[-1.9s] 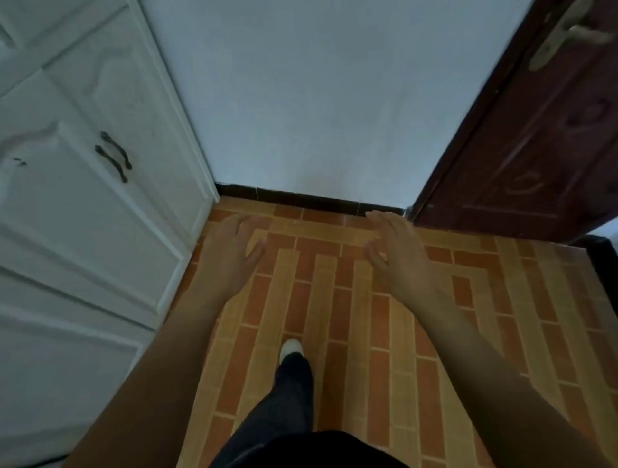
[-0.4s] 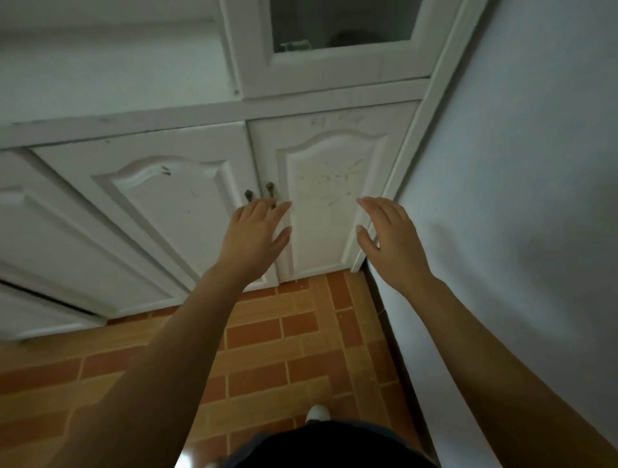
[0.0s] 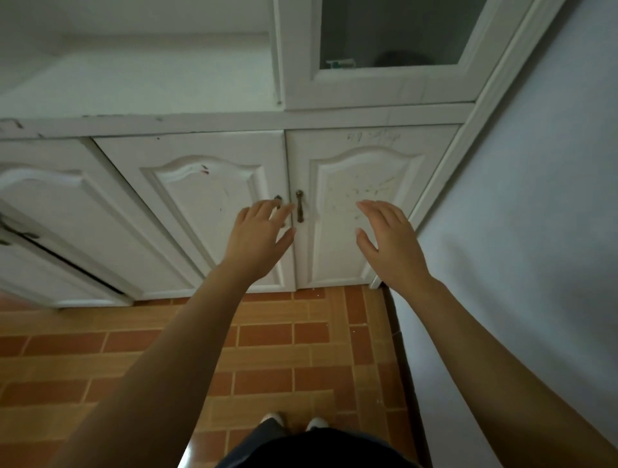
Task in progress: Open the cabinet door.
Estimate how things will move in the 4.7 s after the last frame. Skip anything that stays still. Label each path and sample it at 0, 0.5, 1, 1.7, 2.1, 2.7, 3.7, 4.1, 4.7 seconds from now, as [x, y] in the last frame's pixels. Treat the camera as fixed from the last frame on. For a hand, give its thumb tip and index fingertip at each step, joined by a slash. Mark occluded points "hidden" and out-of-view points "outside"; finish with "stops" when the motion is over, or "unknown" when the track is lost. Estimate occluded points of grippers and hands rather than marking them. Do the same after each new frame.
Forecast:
white-framed glass cabinet door: [396, 43] [396, 43] [396, 43] [396, 43] [396, 43] outside outside outside outside
left hand: [292, 226]/[290, 200] [282, 131]/[276, 97] outside outside outside outside outside outside [274, 6]/outside
right hand: [359, 228]/[359, 203] [356, 141]/[360, 107] outside outside outside outside outside outside outside

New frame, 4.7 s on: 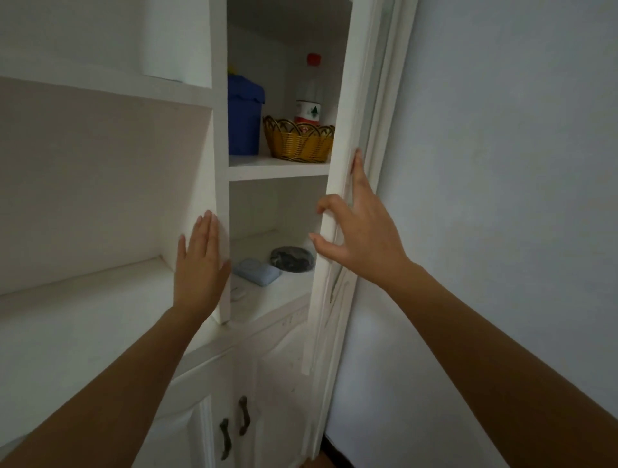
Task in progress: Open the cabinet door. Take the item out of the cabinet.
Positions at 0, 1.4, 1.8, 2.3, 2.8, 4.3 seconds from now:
white-framed glass cabinet door: [353, 159] [421, 180] [438, 187] [451, 180] [459, 175] [404, 207]
left hand: [226, 259]/[213, 216] [314, 323]/[306, 293] [320, 308]/[317, 286] [321, 311]/[320, 289] [317, 313]/[317, 289] [287, 317]/[279, 290]
right hand: [305, 232]/[315, 212] [428, 246]/[441, 208] [495, 253]/[504, 207] [502, 231]/[520, 200] [509, 278]/[522, 242] [369, 278]/[367, 251]

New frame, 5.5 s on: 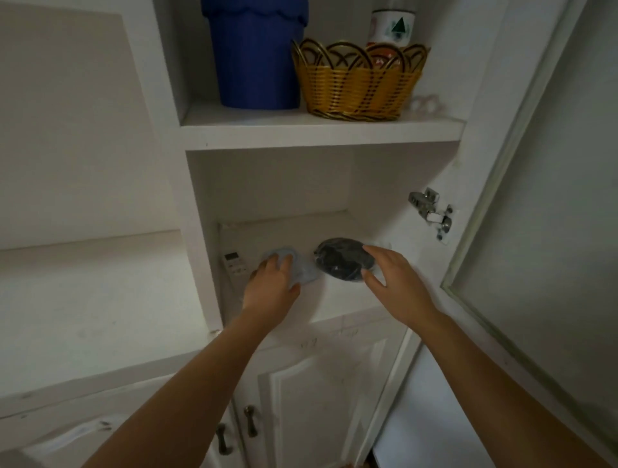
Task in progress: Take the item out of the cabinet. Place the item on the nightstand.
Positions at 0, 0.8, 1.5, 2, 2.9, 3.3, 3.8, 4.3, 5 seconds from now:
light blue power bank: [293, 265] [286, 264] [280, 264] [284, 271] [295, 286] [298, 288] [291, 290] [273, 313] outside
black round item in clear plastic bag: [344, 259] [344, 259] [343, 259] [348, 265] [361, 290] [360, 288] [364, 282] [345, 286] outside
left hand: [297, 282]/[288, 252] [314, 274]/[287, 254] [307, 278]/[284, 246] [309, 287]/[288, 257] [319, 309]/[296, 273] [321, 313]/[292, 268] [319, 315]/[288, 274] [308, 344]/[278, 304] outside
right hand: [363, 268]/[365, 244] [365, 274]/[366, 252] [342, 276]/[342, 253] [357, 275]/[349, 259] [367, 321]/[367, 285] [375, 331]/[367, 295] [380, 320]/[375, 287] [364, 315]/[362, 286] outside

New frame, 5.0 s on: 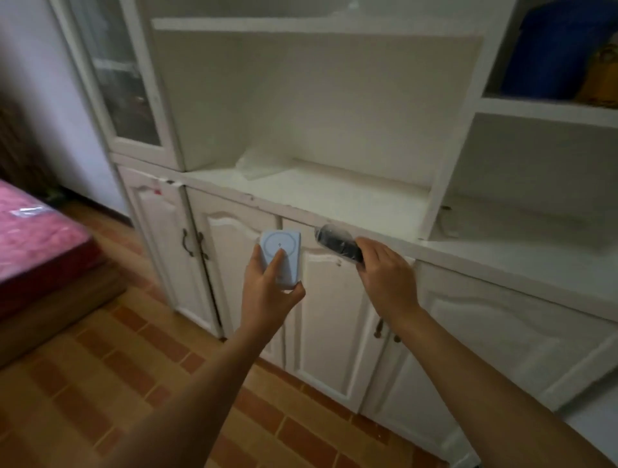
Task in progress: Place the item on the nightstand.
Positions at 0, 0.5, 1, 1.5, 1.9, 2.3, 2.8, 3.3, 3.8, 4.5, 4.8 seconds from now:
light blue power bank: [280, 258] outside outside outside outside hidden hidden hidden hidden hidden hidden
black round item in clear plastic bag: [345, 246] [116, 272] outside outside outside outside outside hidden hidden hidden hidden
left hand: [300, 284]/[279, 247] [59, 342]/outside outside outside unknown
right hand: [358, 267]/[362, 244] [146, 285]/[135, 265] outside outside outside outside outside unknown

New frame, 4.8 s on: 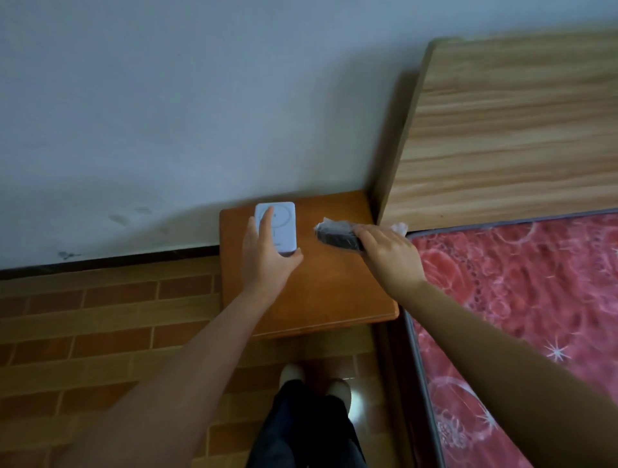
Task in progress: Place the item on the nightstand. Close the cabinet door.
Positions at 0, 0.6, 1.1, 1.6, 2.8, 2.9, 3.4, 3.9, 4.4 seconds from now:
light blue power bank: [276, 227] [291, 241] [297, 243] [297, 242] [297, 242] [297, 242] [297, 242] [297, 242] hidden
left hand: [298, 247]/[269, 207] [307, 254]/[288, 225] [313, 256]/[294, 228] [314, 256]/[292, 227] [313, 256]/[291, 232] [307, 252]/[289, 231] [250, 202]/[245, 182] outside unknown
right hand: [368, 252]/[361, 234] [360, 258]/[355, 247] [353, 254]/[346, 241] [346, 268]/[341, 243] [344, 254]/[342, 234] [344, 250]/[342, 232] [317, 194]/[311, 165] [97, 262]/[55, 214] unknown

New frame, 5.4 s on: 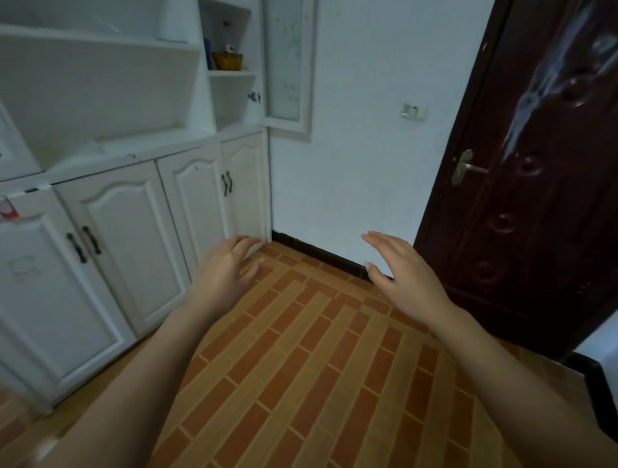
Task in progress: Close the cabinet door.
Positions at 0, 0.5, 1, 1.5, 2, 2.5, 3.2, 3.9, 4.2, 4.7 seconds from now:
left hand: [261, 260]/[259, 242] [268, 213]/[263, 201] [260, 166]/[257, 158] [274, 143]/[271, 137] [271, 133]/[268, 127] [266, 122]/[263, 115] [271, 120]/[267, 113] [287, 128]/[283, 117] [294, 133]/[288, 121] [295, 129]/[284, 120]
right hand: [365, 260]/[362, 232] [334, 206]/[331, 188] [311, 164]/[311, 152] [311, 138]/[309, 131] [306, 129]/[306, 122] [302, 115]/[304, 109] [304, 102]/[311, 93] [304, 101]/[305, 97] [299, 100]/[300, 98] [290, 100]/[291, 99]

